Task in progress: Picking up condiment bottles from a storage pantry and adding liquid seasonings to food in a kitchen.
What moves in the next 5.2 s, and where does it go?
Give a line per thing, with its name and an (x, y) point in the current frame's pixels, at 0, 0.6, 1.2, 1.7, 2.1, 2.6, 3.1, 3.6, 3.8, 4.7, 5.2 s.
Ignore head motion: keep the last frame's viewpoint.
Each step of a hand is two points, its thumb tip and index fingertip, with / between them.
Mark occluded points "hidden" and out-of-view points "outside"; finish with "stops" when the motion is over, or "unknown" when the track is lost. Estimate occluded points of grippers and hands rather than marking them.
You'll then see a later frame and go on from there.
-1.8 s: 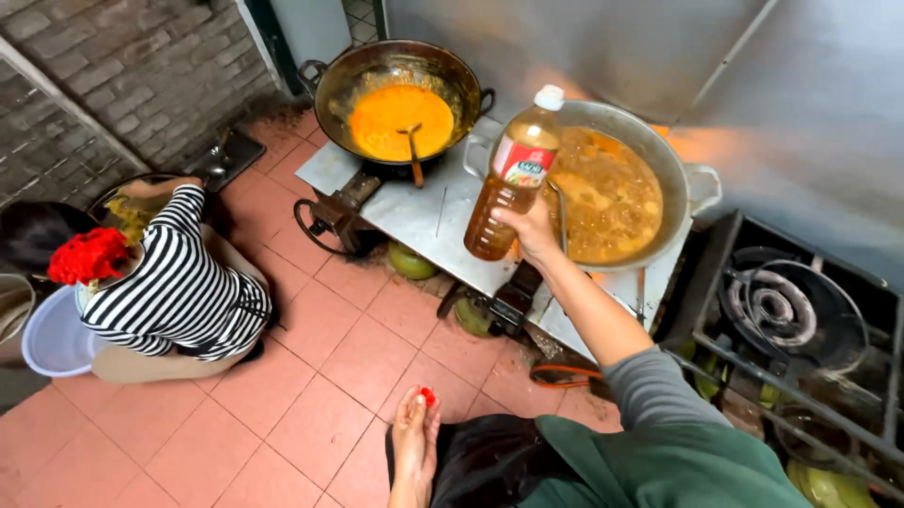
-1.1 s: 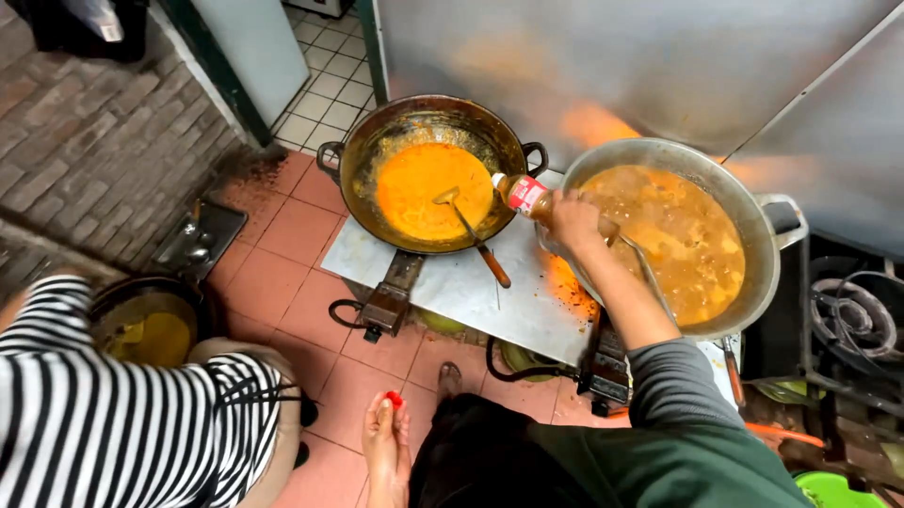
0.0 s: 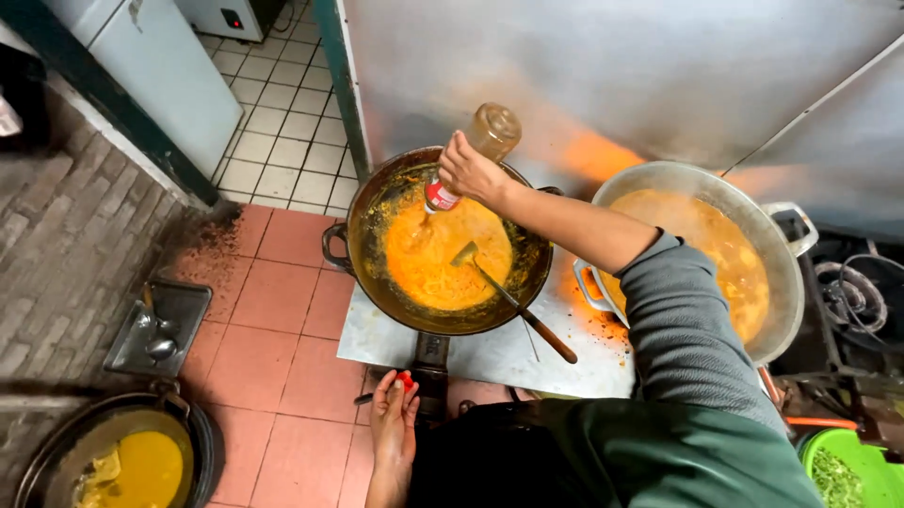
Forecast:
plastic sauce bottle with red label: (469, 158) (476, 202) (501, 244) (490, 261) (517, 294) (529, 314) (527, 352) outside outside outside outside
small red bottle cap: (405, 378) (368, 377) (365, 384) (360, 383) (362, 384) (370, 389) (404, 330) (617, 424) outside hidden hidden
left hand: (396, 384)/(395, 372) (358, 380)/(362, 366) (356, 386)/(362, 372) (351, 385)/(356, 371) (355, 384)/(361, 371) (358, 388)/(365, 374) (402, 337)/(405, 318) (613, 435)/(618, 411) outside/(696, 495) outside outside
right hand: (460, 177)/(449, 157) (461, 220)/(454, 200) (492, 256)/(480, 240) (486, 283)/(466, 266) (500, 305)/(495, 287) (536, 335)/(536, 304) (528, 395)/(520, 347) outside/(674, 501) outside outside outside

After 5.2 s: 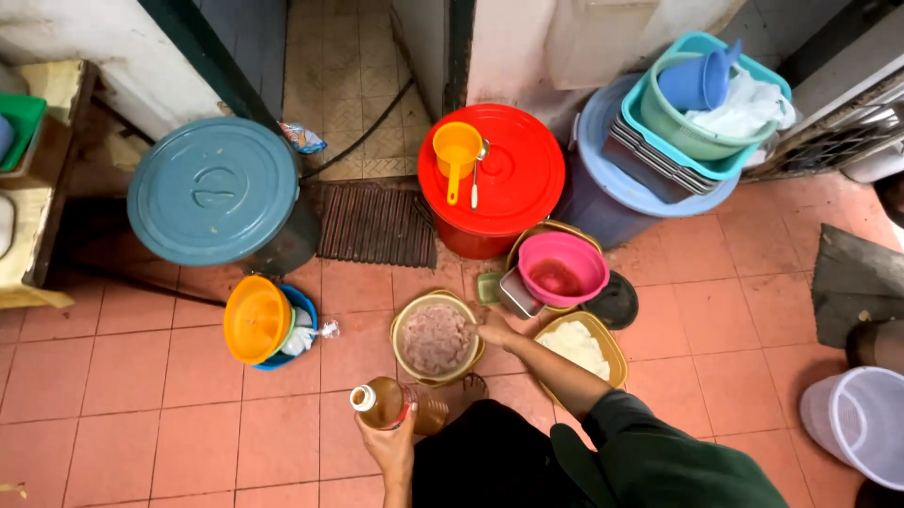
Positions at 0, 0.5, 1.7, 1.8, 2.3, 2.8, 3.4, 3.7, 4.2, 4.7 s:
plastic sauce bottle with red label: (395, 406) (372, 240) (374, 170) stops
yellow plastic water dipper: (456, 150) (469, 149) (402, 92) (396, 90) (387, 96) (385, 88) (384, 86) (380, 80) stops
left hand: (412, 402)/(370, 395) (395, 252)/(363, 228) (384, 190)/(365, 157) stops
right hand: (463, 332)/(467, 306) (465, 185)/(476, 190) (431, 153)/(446, 150) (426, 151)/(441, 148) (419, 157)/(440, 149) (417, 152)/(440, 145) (419, 150)/(442, 145) (414, 144)/(438, 134) stops

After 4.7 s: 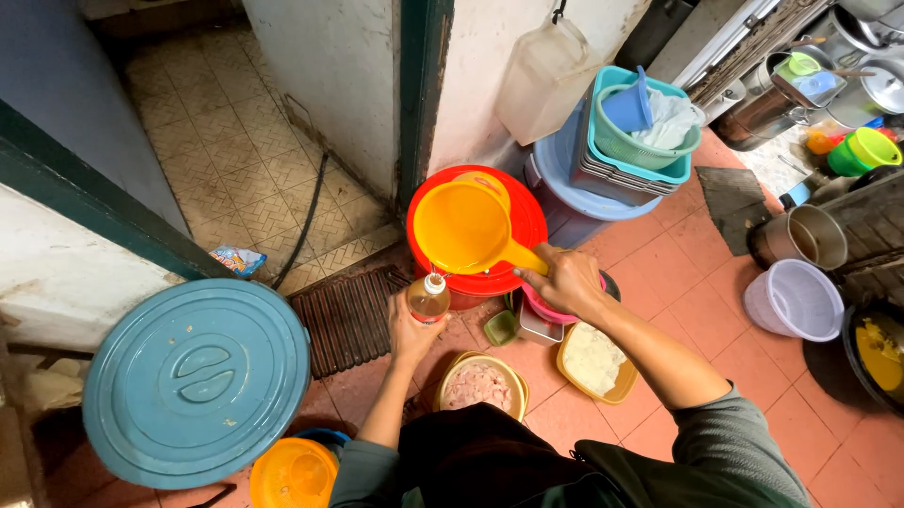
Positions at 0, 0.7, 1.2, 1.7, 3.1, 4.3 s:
plastic sauce bottle with red label: (428, 298) (427, 299) (427, 295) (427, 293) (425, 290) (395, 290)
left hand: (447, 316)/(412, 287) (447, 316)/(411, 286) (447, 312)/(412, 284) (447, 308)/(412, 281) (445, 306)/(409, 279) (417, 292)/(385, 276)
right hand: (519, 273)/(534, 255) (520, 270)/(538, 254) (520, 267)/(538, 252) (521, 264)/(538, 246) (516, 262)/(535, 247) (467, 273)/(476, 271)

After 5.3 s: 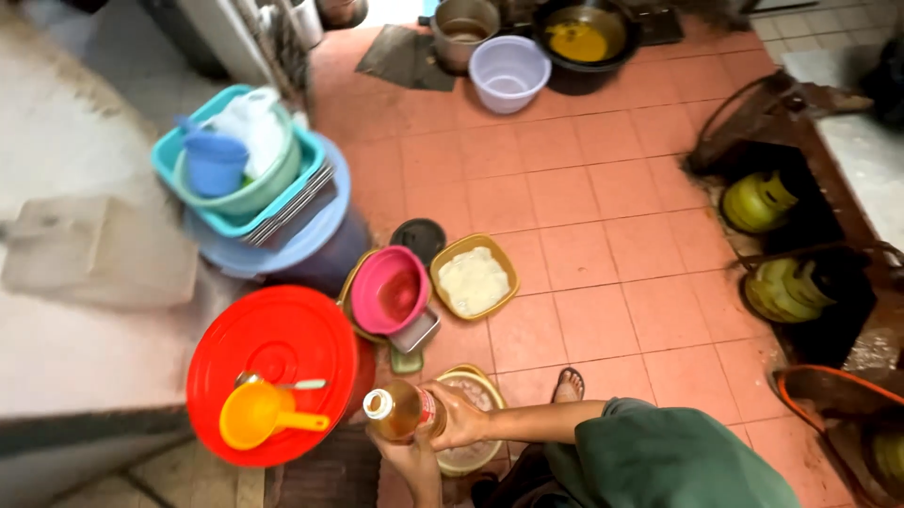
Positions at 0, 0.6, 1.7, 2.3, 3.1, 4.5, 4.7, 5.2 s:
plastic sauce bottle with red label: (407, 412) (753, 186) outside outside outside outside outside outside
small red bottle cap: hidden (584, 253) (714, 92) (760, 43) outside (856, 13) (843, 20) (875, 19)
left hand: (432, 416)/(385, 409) (566, 237)/(583, 237) (716, 81)/(720, 82) (763, 34)/(767, 36) outside (859, 4)/(853, 12) (850, 15)/(842, 25) (879, 15)/(872, 25)
right hand: (423, 445)/(415, 389) (730, 210)/(766, 181) outside outside outside outside outside outside

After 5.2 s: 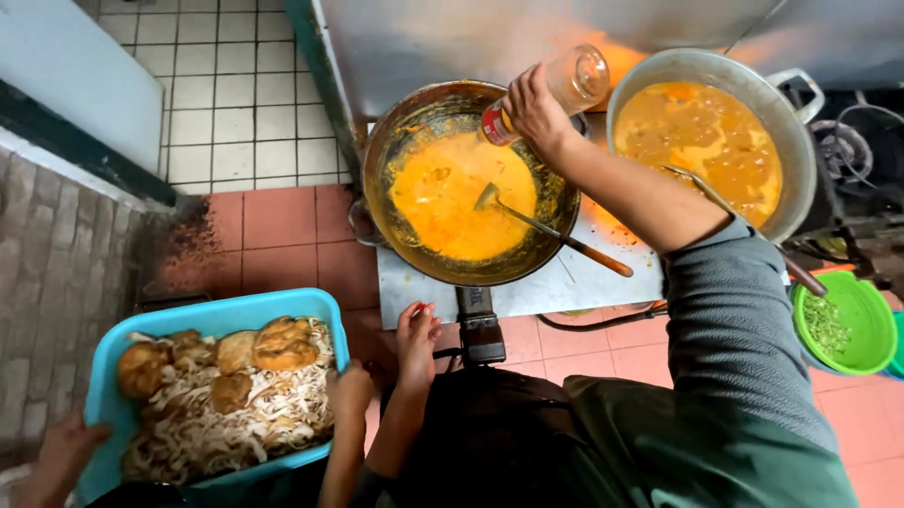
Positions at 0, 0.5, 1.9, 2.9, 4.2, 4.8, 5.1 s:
plastic sauce bottle with red label: (544, 97) (574, 152) (538, 176) (526, 164) (537, 125) (512, 143) (498, 146)
small red bottle cap: (422, 309) (456, 333) hidden hidden hidden hidden hidden
metal spatula with brown wooden handle: (554, 234) (554, 234) hidden (554, 222) (529, 192) (561, 231) (585, 259)
left hand: (426, 313)/(422, 304) (462, 337)/(458, 326) (582, 205)/(559, 142) (535, 182)/(516, 121) (545, 139)/(519, 80) (519, 170)/(505, 108) (504, 172)/(494, 113)
right hand: (522, 114)/(519, 83) (550, 165)/(548, 140) (522, 191)/(473, 203) (588, 252)/(576, 229) (549, 223)/(545, 205) (580, 279)/(578, 252) (694, 265)/(709, 240)

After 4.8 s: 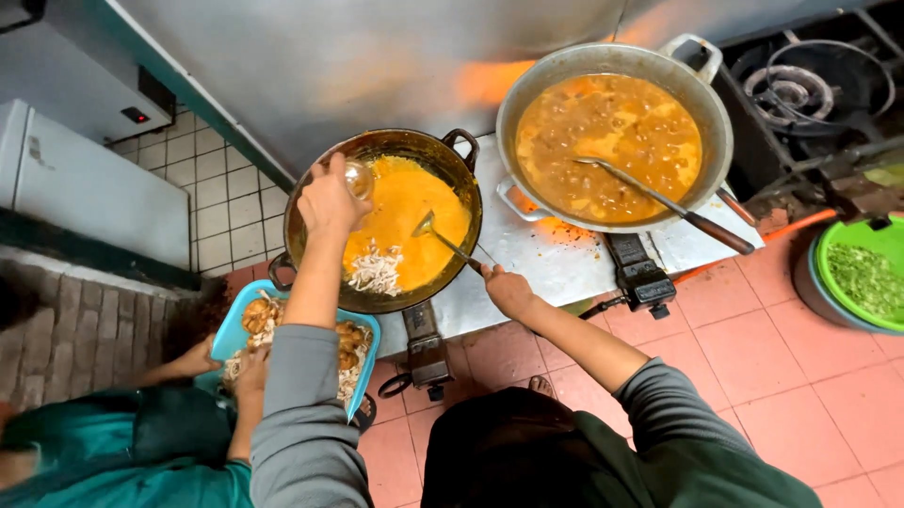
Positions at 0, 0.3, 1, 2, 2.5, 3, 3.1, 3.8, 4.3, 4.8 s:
plastic sauce bottle with red label: (353, 183) (343, 189) (454, 179) (515, 189) (539, 216) (535, 262) (536, 265) (543, 240) (551, 245) (541, 257)
small red bottle cap: hidden hidden (461, 260) (544, 261) (572, 302) (562, 356) (562, 361) (577, 324) (590, 333) (579, 350)
metal spatula with brown wooden handle: (455, 247) (475, 269) (475, 269) (475, 269) (475, 269) (475, 269) (475, 269) (475, 269) hidden hidden
long metal spatula with dark handle: (664, 202) (664, 202) (713, 133) (693, 129) (654, 134) (720, 112) (723, 106) (685, 156) (638, 143) (662, 141)
left hand: (369, 204)/(336, 157) (360, 209)/(326, 163) (429, 237)/(447, 224) (518, 251)/(507, 228) (546, 297)/(533, 263) (531, 355)/(524, 306) (531, 357)/(525, 308) (552, 320)/(533, 283) (563, 331)/(544, 291) (551, 351)/(535, 306)
right hand: (492, 289)/(486, 264) (597, 252)/(605, 224) (793, 170)/(794, 158) (737, 127)/(737, 125) (696, 138)/(690, 128) (788, 115)/(796, 100) (779, 98)/(789, 88) (725, 148)/(725, 141) (676, 148)/(672, 143) (726, 149)/(705, 132)

